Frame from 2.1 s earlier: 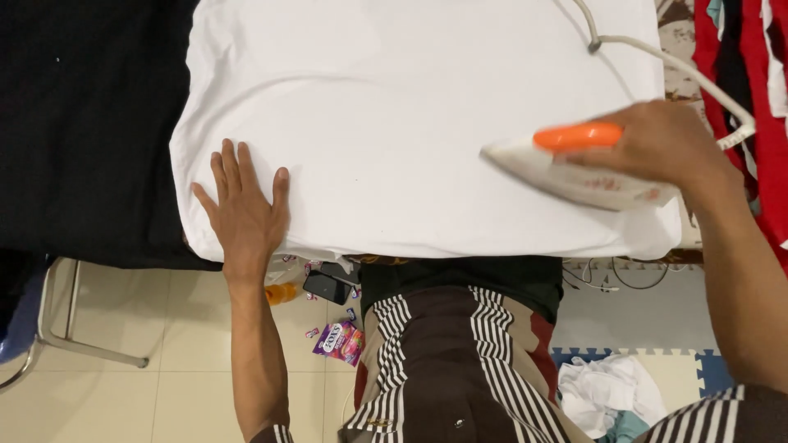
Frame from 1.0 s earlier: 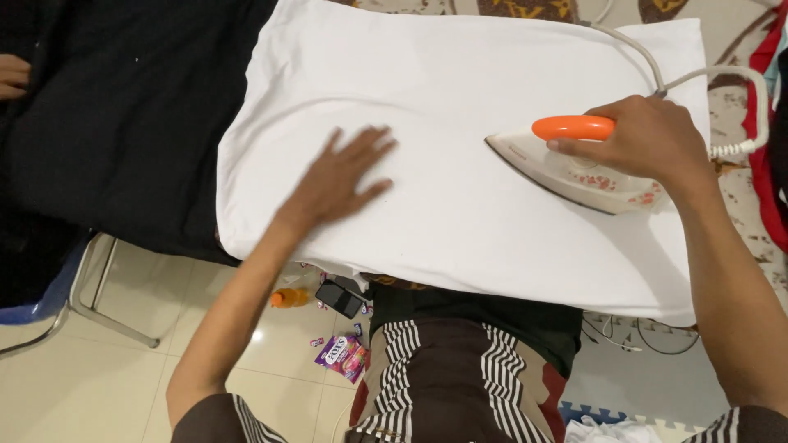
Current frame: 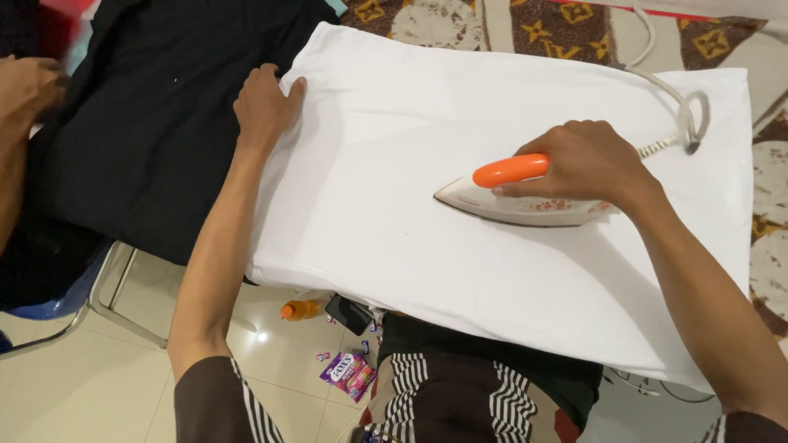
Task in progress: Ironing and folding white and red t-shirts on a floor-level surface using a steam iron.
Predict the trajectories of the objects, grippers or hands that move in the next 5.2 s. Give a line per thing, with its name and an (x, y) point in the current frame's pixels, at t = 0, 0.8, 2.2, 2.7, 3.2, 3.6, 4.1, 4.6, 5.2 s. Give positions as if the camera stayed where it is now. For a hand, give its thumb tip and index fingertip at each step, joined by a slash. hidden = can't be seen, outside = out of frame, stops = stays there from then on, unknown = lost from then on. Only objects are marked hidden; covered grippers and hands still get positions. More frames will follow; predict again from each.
white iron with orange handle: (523, 194) (391, 122) (315, 199) (333, 161) (578, 78) (626, 180) (628, 76) (732, 114) (715, 92)
left hand: (297, 82)/(277, 73) (274, 87)/(271, 88) (269, 92)/(266, 94) (269, 87)/(266, 92) (282, 87)/(278, 91) (290, 86)/(286, 90) (289, 81)/(285, 85) (295, 92)/(290, 96) (413, 84)/(410, 59)
right hand: (500, 194)/(531, 176) (364, 119)/(385, 93) (291, 206)/(313, 174) (303, 163)/(334, 139) (556, 45)/(602, 55) (629, 182)/(661, 162) (605, 56)/(651, 54) (719, 96)/(753, 95) (702, 64)/(735, 64)

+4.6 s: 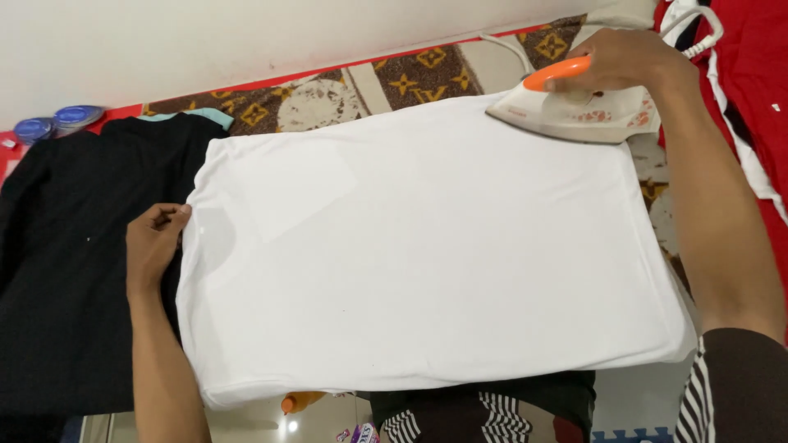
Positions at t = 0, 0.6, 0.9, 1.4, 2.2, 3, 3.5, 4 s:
white iron with orange handle: (573, 107) (566, 89) (597, 74) outside (634, 13) hidden hidden hidden
white t-shirt: (425, 252) (425, 252) (425, 252) (425, 252) (425, 252) (425, 252) (425, 252) (406, 253)
left hand: (186, 209)/(185, 213) (295, 167)/(284, 147) (330, 133)/(326, 128) (332, 136)/(326, 128) (443, 216)/(423, 165) (273, 399)/(237, 393) (250, 411)/(239, 402) (230, 416)/(237, 401)
right hand: (555, 97)/(582, 87) (528, 77)/(557, 67) (584, 53)/(590, 53) outside (643, 5)/outside (514, 24)/(497, 18) (310, 157)/(307, 123) (230, 154)/(242, 136)

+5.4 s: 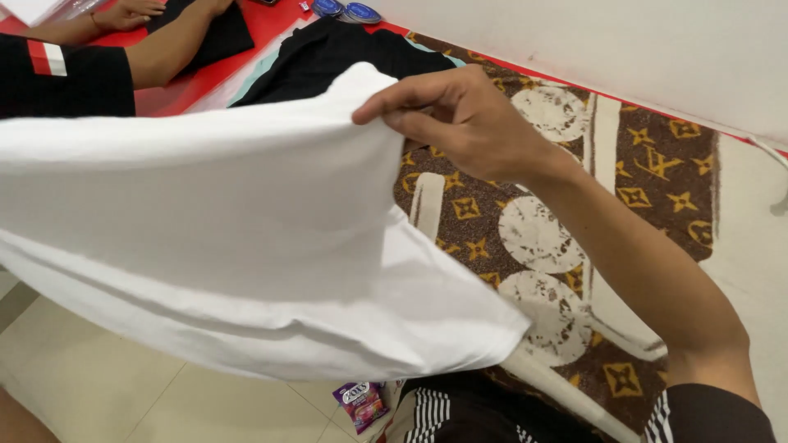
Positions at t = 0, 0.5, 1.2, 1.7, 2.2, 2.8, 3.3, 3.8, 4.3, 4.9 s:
white t-shirt: (246, 234) (200, 151) (327, 145) (424, 137) stops
right hand: (390, 122)/(363, 116) (360, 53)/(339, 35) (472, 91)/(479, 63) (578, 201)/(580, 169) (686, 218)/(698, 186) (704, 197)/(702, 180) outside/(778, 213) outside outside outside

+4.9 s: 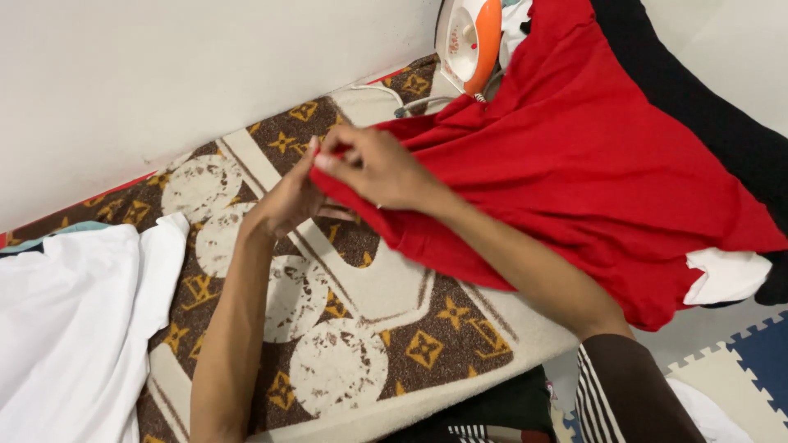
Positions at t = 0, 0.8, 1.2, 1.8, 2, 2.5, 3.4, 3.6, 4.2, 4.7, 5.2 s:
red t-shirt: (579, 172) (381, 216) (354, 221) (347, 211) (345, 219) (334, 219) (344, 270) (342, 269) (363, 275) (372, 291) (375, 278)
left hand: (314, 136)/(352, 167) (153, 226)/(152, 224) (171, 222)/(155, 219) (185, 174)/(182, 178) (209, 173)/(187, 166) (388, 305)/(391, 275) outside outside outside (194, 384)/(176, 349) (223, 182)/(214, 176)
right hand: (326, 158)/(324, 154) (375, 176)/(371, 156) (407, 139)/(404, 124) (392, 142)/(377, 104) (392, 153)/(376, 131) (395, 169)/(381, 144) (434, 273)/(401, 223) (458, 306)/(457, 271) (576, 289)/(569, 267) (471, 204)/(468, 182) (396, 134)/(404, 108)

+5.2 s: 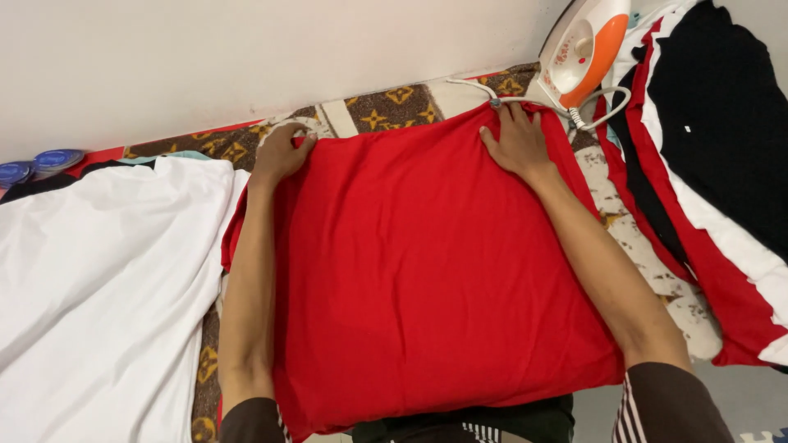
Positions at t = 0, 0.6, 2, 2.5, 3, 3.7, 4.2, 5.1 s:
white iron with orange handle: (582, 55) (582, 55) (638, 44) (480, 172) (528, 121) (457, 127) (410, 142) (543, 244)
left hand: (312, 139)/(304, 132) (300, 146)/(289, 135) (303, 139)/(308, 125) (303, 141)/(305, 129) (301, 137)/(304, 126) stops
right hand: (484, 129)/(498, 106) (490, 123)/(508, 107) outside/(665, 25) (476, 173)/(482, 160) (515, 84)/(543, 85) (439, 103)/(459, 94) (389, 120)/(410, 113) (561, 257)/(557, 240)

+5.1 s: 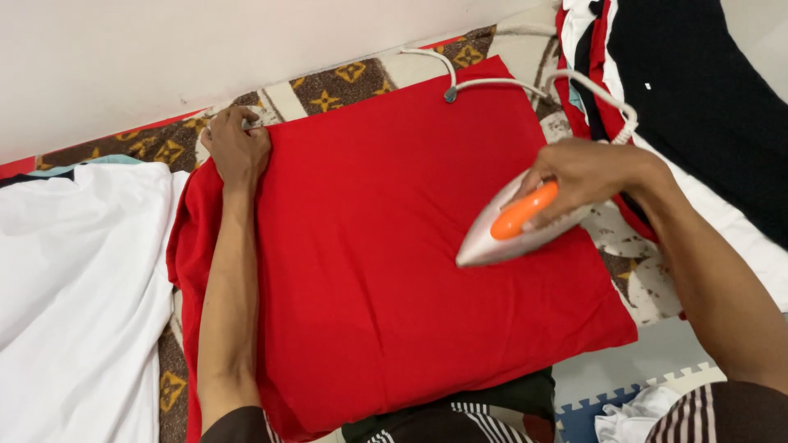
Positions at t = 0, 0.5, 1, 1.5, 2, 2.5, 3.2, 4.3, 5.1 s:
white iron with orange handle: (523, 219) (479, 158) (437, 265) (394, 121) (461, 197) (508, 97) (520, 201) (513, 138) (570, 272)
left hand: (250, 133)/(255, 118) (254, 131)/(255, 118) (254, 132)/(258, 123) (255, 130)/(260, 122) (257, 136)/(258, 124) (254, 132)/(261, 121) (250, 126)/(253, 119) (592, 361)/(604, 345) (411, 380)/(428, 380)
right hand: (542, 230)/(536, 212) (455, 128)/(468, 113) (433, 286)/(424, 257) (360, 97)/(386, 83) (445, 194)/(454, 174) (478, 83)/(505, 71) (499, 201)/(516, 177) (482, 128)/(520, 118) (548, 275)/(558, 237)

